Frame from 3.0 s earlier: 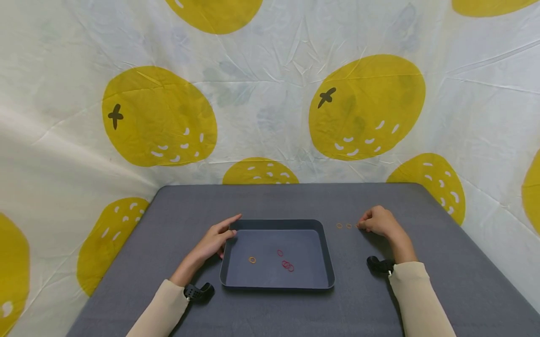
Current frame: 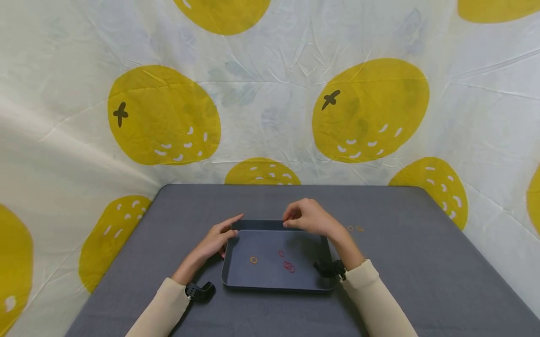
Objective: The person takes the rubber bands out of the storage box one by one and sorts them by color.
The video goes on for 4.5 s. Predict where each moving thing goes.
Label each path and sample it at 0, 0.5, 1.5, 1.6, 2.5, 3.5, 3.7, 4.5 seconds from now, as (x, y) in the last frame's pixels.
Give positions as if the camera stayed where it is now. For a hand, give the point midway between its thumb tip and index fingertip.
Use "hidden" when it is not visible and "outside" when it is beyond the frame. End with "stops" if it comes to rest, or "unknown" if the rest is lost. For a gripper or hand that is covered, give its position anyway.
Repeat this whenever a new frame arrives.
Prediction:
yellow rubber band: (254, 260) (254, 260) (254, 260) (254, 260) (253, 260) (253, 261) (253, 259) (276, 243)
right hand: (289, 226) (271, 232) (258, 244) (258, 246) (256, 261) (256, 260) (257, 257) (280, 243)

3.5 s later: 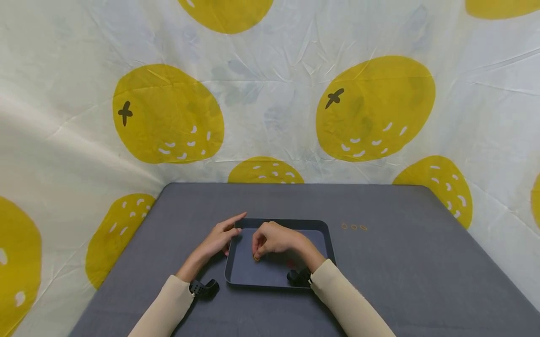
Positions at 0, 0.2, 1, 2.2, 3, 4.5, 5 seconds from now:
yellow rubber band: (256, 259) (257, 257) (279, 242) (339, 224) (369, 223) (372, 226) (373, 227)
right hand: (260, 258) (260, 255) (283, 242) (346, 224) (375, 223) (380, 227) (380, 225)

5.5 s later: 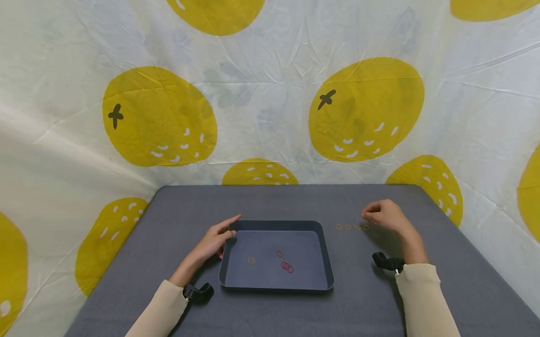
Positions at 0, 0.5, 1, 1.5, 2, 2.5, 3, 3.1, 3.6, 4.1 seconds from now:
right hand: (368, 217) (360, 210) (352, 208) (345, 209) (337, 210) (326, 214) (311, 216) (308, 216) (294, 218) (285, 219)

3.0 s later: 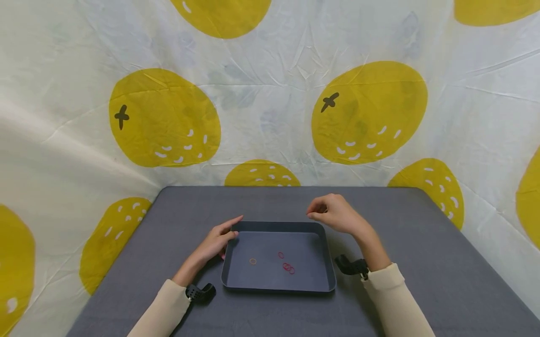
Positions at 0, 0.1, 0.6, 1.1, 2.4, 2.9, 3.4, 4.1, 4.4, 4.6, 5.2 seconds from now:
right hand: (314, 218) (311, 218) (297, 219) (287, 221) (271, 235) (263, 244) (258, 252) (256, 258) (256, 260) stops

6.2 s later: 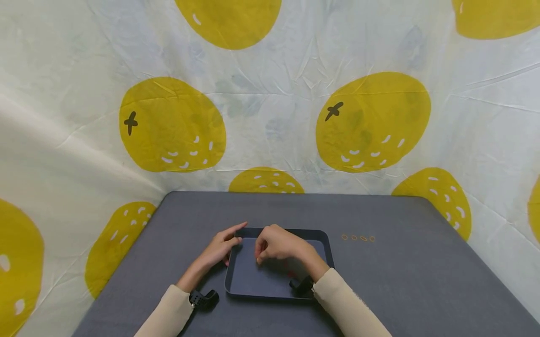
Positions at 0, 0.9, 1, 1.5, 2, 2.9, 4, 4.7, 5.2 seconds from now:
yellow rubber band: (258, 264) (279, 252) (283, 250) (312, 239) (330, 229) (376, 224) (382, 237) stops
right hand: (262, 263) (284, 253) (289, 252) (317, 240) (337, 231) (382, 225) (390, 240) (390, 238) (390, 234)

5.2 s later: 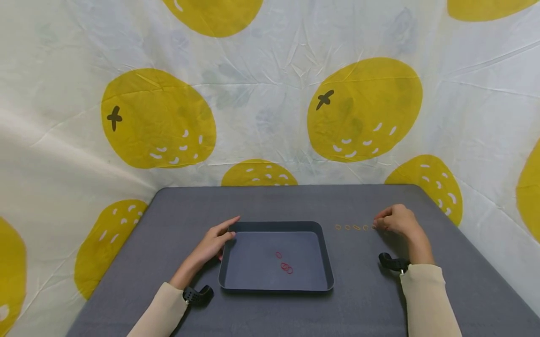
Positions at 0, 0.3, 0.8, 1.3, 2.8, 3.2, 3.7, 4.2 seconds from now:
right hand: (383, 224) (373, 216) (341, 212) (314, 219) (282, 253) (284, 255) stops

